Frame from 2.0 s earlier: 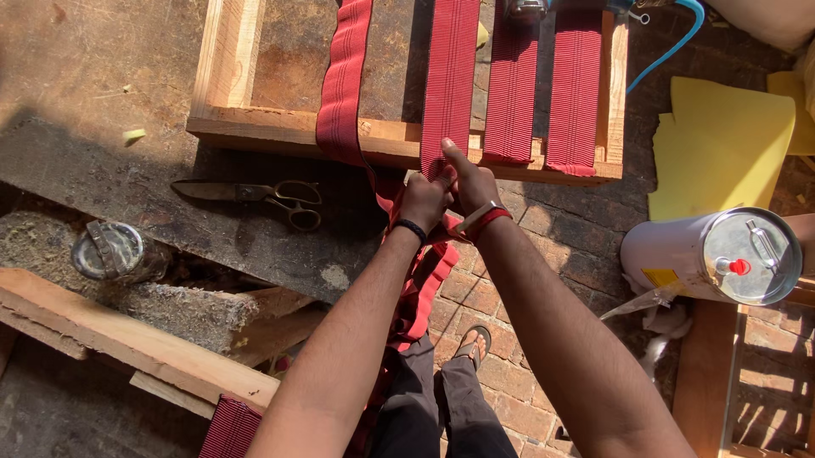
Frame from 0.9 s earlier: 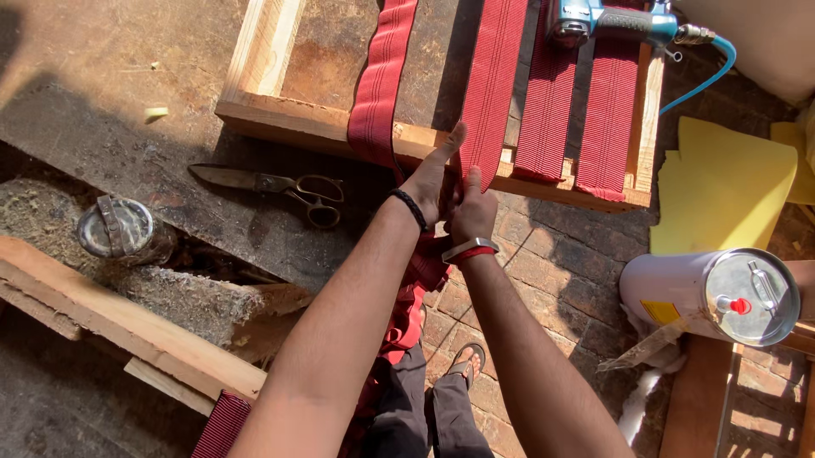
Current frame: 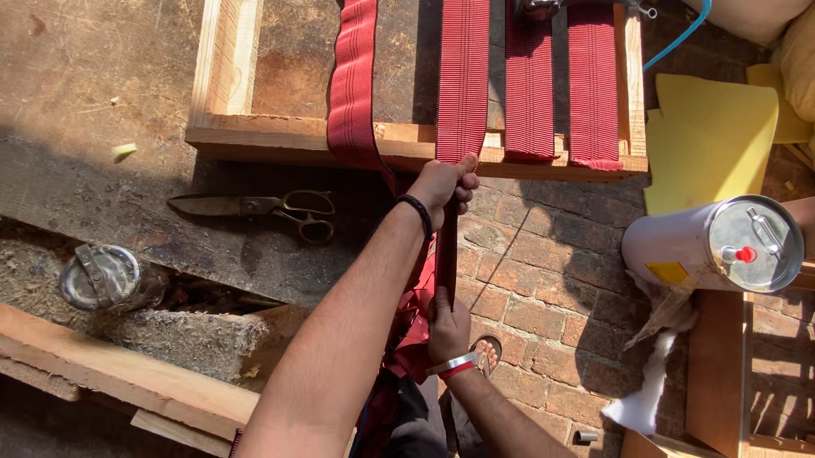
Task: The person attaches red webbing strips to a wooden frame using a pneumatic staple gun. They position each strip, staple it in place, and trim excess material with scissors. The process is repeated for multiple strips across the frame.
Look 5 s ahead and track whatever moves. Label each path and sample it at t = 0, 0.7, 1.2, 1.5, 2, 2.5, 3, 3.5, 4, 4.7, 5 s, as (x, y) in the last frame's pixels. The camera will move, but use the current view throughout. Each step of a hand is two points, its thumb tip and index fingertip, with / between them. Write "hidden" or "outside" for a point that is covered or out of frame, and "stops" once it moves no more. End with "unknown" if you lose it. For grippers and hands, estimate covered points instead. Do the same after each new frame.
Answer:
blue pneumatic staple gun: (560, 4) (560, 4) (560, 4) (560, 4) (565, 13) (542, 206) (523, 219) (511, 202) (482, 183) (528, 173) (519, 172)
red webbing strip: (463, 83) (461, 57) (455, 72) (455, 56) (456, 47) (456, 69) (461, 78) (470, 74) stops
left hand: (476, 149)/(468, 173) (470, 158)/(468, 182) (464, 179)/(471, 207) (464, 178)/(458, 209) (462, 195)/(451, 222) (467, 194)/(457, 220) (474, 192)/(456, 220) (482, 187)/(459, 219) (487, 204)/(480, 207) (491, 187)/(474, 218) (489, 184)/(474, 217)
right hand: (444, 288)/(436, 315) (475, 174)/(488, 75) (475, 185)/(481, 87) (495, 166)/(484, 84) (559, 52)/outside (513, 223)/(519, 233) (498, 235)/(495, 230) (486, 223)/(484, 212) (466, 212)/(466, 209) (513, 208)/(505, 197) (505, 207)/(501, 203)

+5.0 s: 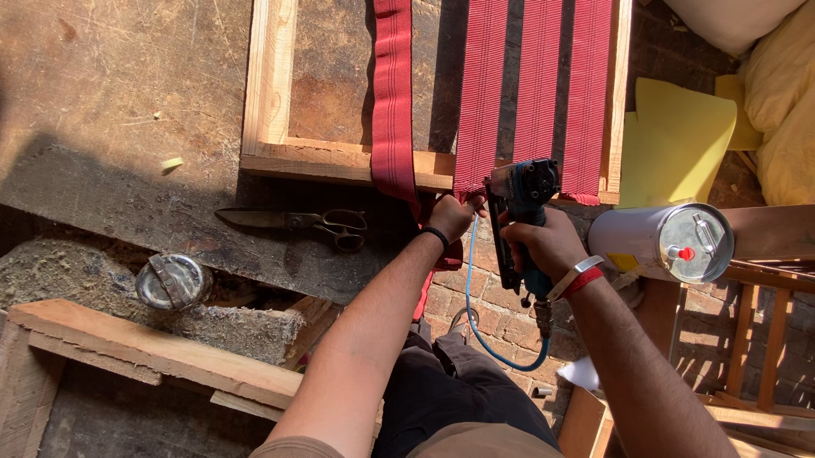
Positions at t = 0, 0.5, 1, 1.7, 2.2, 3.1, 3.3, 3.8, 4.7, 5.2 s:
blue pneumatic staple gun: (523, 214) (584, 212) (553, 77) (538, 117) (538, 117) (513, 97) (514, 104) (530, 197) (601, 157) (687, 104)
red webbing strip: (480, 99) (479, 81) outside (440, 167) (423, 181) outside outside (479, 48) (476, 43) (467, 42)
left hand: (488, 195)/(472, 221) (479, 193)/(468, 206) (447, 188)/(445, 188) (446, 219)/(432, 212) (445, 245)/(431, 241) (448, 191)/(417, 188) (452, 191)/(438, 197) (459, 194)/(442, 204) (453, 187)/(434, 212) (437, 193)/(430, 222)
right hand: (506, 229)/(501, 223) (556, 222)/(558, 214) (526, 124)/(505, 73) (432, 159)/(440, 148) (419, 144)/(434, 139) (497, 130)/(481, 68) (502, 139)/(488, 84) (508, 200)/(516, 204) (579, 163)/(565, 159) (653, 119)/(591, 123)

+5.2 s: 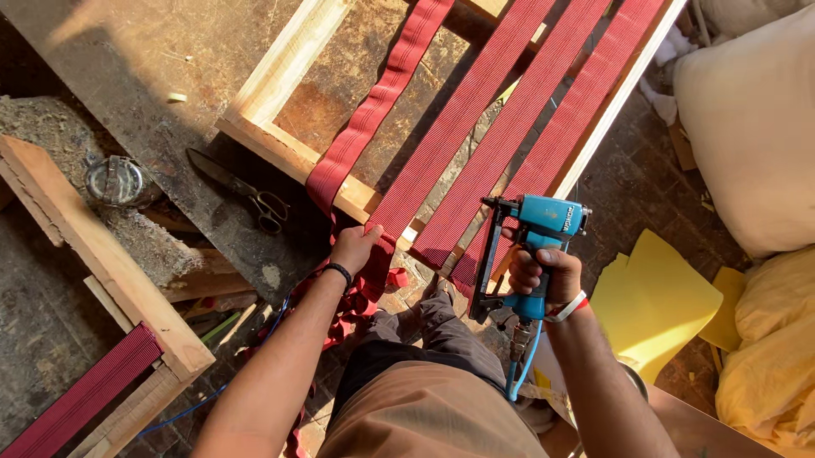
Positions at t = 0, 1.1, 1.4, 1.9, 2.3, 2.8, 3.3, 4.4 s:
blue pneumatic staple gun: (532, 248) (572, 223) (623, 233) (631, 241) (594, 245) (528, 190) (512, 167) (609, 122)
red webbing strip: (458, 121) (526, 80) stops
long wooden frame: (452, 108) (452, 108) (452, 108) (452, 108) (452, 108) (452, 108) (502, 52) outside
left hand: (382, 227)/(366, 248) (500, 237)/(499, 176) (565, 319)/(555, 238) (526, 257)/(516, 220) (507, 236)/(515, 270) (425, 233)/(419, 228) (352, 181)/(339, 154) (403, 177)/(386, 179)
right hand: (545, 254)/(508, 232) (548, 239)/(523, 202) (596, 227)/(585, 241) (562, 235)/(542, 234) (557, 235)/(522, 219) (505, 214)/(514, 169) (495, 214)/(505, 181) (543, 200)/(548, 203)

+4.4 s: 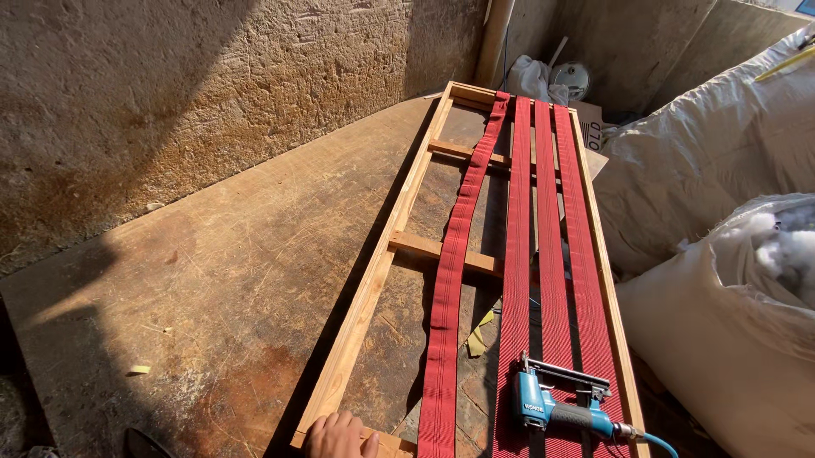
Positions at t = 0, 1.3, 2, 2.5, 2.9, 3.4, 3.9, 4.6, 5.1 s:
red webbing strip: (456, 242) (458, 364) (458, 366) (463, 349) (464, 378) (465, 349) (474, 364) (474, 347) (474, 365)
long wooden frame: (494, 242) (505, 401) stops
left hand: (372, 434)/(353, 438) (446, 425)/(459, 434) outside (440, 397)/(455, 415) (468, 426)/(471, 440) (466, 426)/(469, 455) outside (464, 391)/(479, 402) (469, 401)/(480, 410)
right hand: (528, 448)/(534, 451) outside (457, 415)/(441, 432) (455, 430)/outside outside outside/(464, 456) (469, 412)/(473, 434) (468, 426)/(456, 452) outside

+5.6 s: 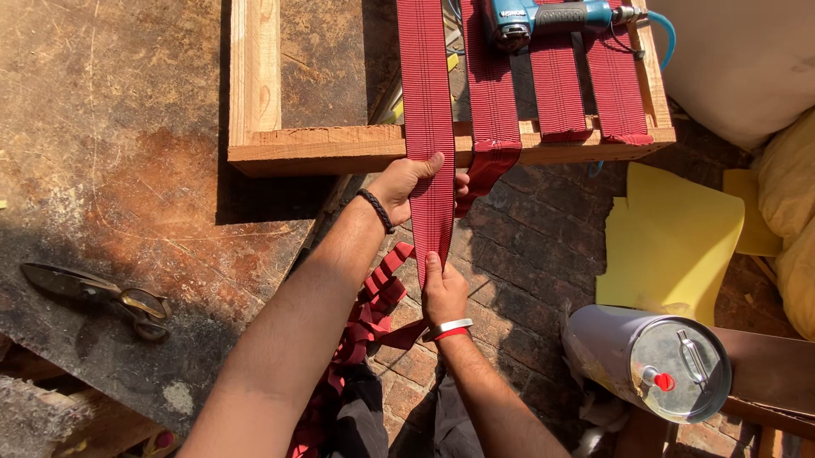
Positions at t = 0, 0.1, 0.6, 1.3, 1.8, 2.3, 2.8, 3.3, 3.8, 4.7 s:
blue pneumatic staple gun: (545, 15) (545, 15) (545, 15) (545, 15) (545, 15) (545, 15) (525, 92) (499, 210) (471, 202) (490, 206)
red webbing strip: (428, 108) (425, 87) (424, 75) (424, 108) (420, 105) (412, 27) (421, 61) (432, 78) (436, 85) (439, 85)
left hand: (439, 149)/(450, 170) (442, 155)/(445, 174) (440, 157)/(447, 176) (438, 197)/(451, 224) (425, 201)/(430, 220) (424, 183)/(429, 193) (439, 204)/(434, 202) (446, 217)/(443, 202) (453, 209)/(453, 202) (450, 213)/(457, 201)
right hand: (433, 256)/(426, 274) (426, 242)/(421, 261) (458, 184)/(469, 129) (461, 130)/(429, 80) (457, 141)/(429, 84) (411, 140)/(411, 89) (522, 136)/(541, 85) (483, 242)/(484, 244) (455, 235)/(456, 229) (474, 238)/(470, 223)

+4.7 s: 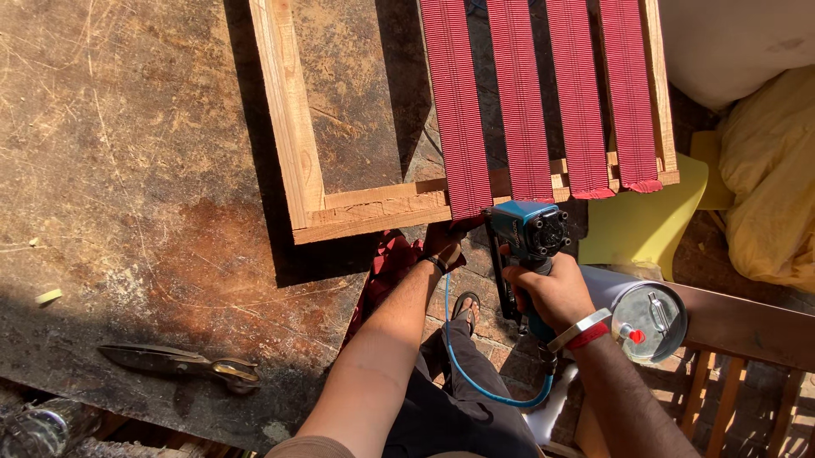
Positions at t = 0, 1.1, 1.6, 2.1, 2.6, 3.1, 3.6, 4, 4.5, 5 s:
blue pneumatic staple gun: (527, 252) (533, 86) (466, 86) (464, 83) (472, 95) stops
large metal scissors: (189, 365) (189, 365) (189, 365) (189, 365) (177, 349) (441, 244) (584, 200) (551, 210) (541, 216) (524, 216)
red webbing strip: (520, 102) (520, 102) (520, 102) (520, 102) (520, 102) (520, 102) outside (464, 7) outside outside
red webbing strip: (456, 109) (435, 6) outside (407, 26) stops
left hand: (467, 224)/(472, 210) (437, 211)/(433, 220) (396, 252)/(389, 251) (321, 297)/(311, 293) (233, 313)/(223, 321) (463, 239)/(466, 246) (457, 218)/(411, 224) (458, 239)/(425, 239) (453, 235)/(419, 239) (456, 233)/(422, 233)
right hand: (510, 273)/(503, 256) (532, 119)/(499, 89) (466, 128)/(443, 96) (461, 118)/(445, 96) (476, 168)/(467, 154) (492, 282)/(471, 280) (627, 225)/(627, 214) (577, 217)/(588, 208) (553, 225)/(575, 210) (538, 220)/(562, 207)

